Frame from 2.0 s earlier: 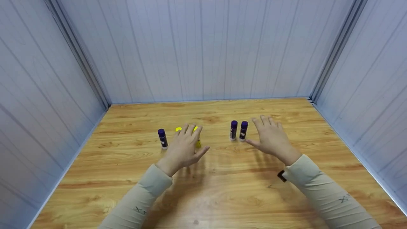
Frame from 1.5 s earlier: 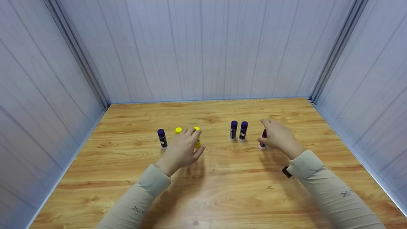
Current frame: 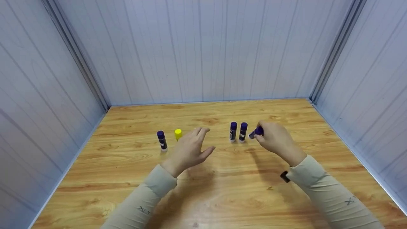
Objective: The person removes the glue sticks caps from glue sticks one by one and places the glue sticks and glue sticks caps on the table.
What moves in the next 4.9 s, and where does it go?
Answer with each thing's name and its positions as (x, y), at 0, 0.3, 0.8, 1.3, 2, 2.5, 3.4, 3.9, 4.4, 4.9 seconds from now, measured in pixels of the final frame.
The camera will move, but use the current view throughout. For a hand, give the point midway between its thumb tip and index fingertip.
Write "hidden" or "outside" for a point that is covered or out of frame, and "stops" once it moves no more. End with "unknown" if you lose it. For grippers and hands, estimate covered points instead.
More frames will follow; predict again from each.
purple glue stick: (253, 135) (243, 131) (228, 134) (222, 138) (221, 140) (220, 144) (218, 148) (217, 150) (216, 151) (196, 144)
purple glue stick cap: (259, 130) (253, 130) (241, 133) (232, 137) (229, 139) (227, 144) (226, 148) (225, 150) (228, 151) (242, 151)
left hand: (211, 138) (217, 137) (224, 137) (221, 135) (216, 138) (212, 142) (211, 147) (211, 150) (208, 152) (191, 147)
right hand: (254, 133) (246, 132) (234, 134) (225, 138) (220, 140) (222, 143) (222, 148) (222, 150) (225, 149) (238, 151)

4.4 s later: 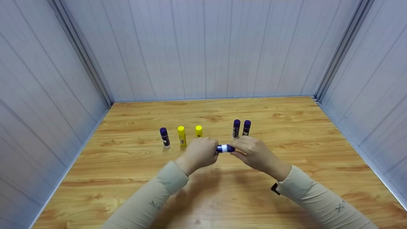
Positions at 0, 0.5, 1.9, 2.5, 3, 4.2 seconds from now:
purple glue stick: (219, 149) (199, 141) (202, 135) (204, 136) (211, 141) (212, 172)
purple glue stick cap: (231, 149) (245, 149) (238, 176) stops
left hand: (210, 149) (194, 144) (204, 137) (205, 138) (213, 144) (212, 171)
right hand: (228, 147) (241, 149) (235, 177) stops

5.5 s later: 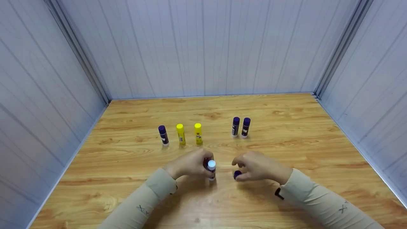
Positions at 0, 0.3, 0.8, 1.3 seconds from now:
right hand: (234, 171) (236, 151) (244, 126) (244, 119)

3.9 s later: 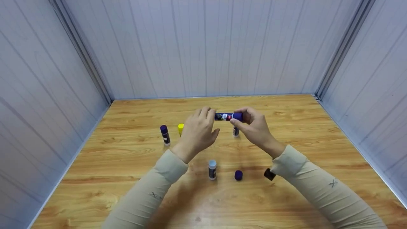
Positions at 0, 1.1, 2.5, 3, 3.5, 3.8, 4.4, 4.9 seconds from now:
purple glue stick: (223, 117) (221, 129) (222, 139) (204, 133) (204, 136) (203, 135) (201, 130) (202, 131)
purple glue stick cap: (238, 116) (229, 128) (230, 139) (243, 135) (239, 144) (238, 149) (237, 158) (236, 161)
left hand: (215, 119) (214, 126) (215, 137) (198, 137) (199, 139) (200, 138) (208, 131) (205, 131)
right hand: (230, 116) (221, 130) (226, 140) (238, 136) (235, 142) (234, 149) (234, 158) (233, 161)

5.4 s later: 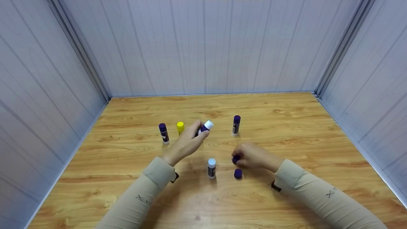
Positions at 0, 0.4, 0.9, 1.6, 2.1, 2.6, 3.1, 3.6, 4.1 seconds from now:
purple glue stick: (203, 130) (207, 132) (210, 141) (210, 151) stops
left hand: (206, 131) (210, 133) (212, 141) (210, 151) stops
right hand: (233, 160) (233, 160) (233, 160) (233, 160) (233, 160) (234, 160) (235, 150) (238, 129) (234, 119)

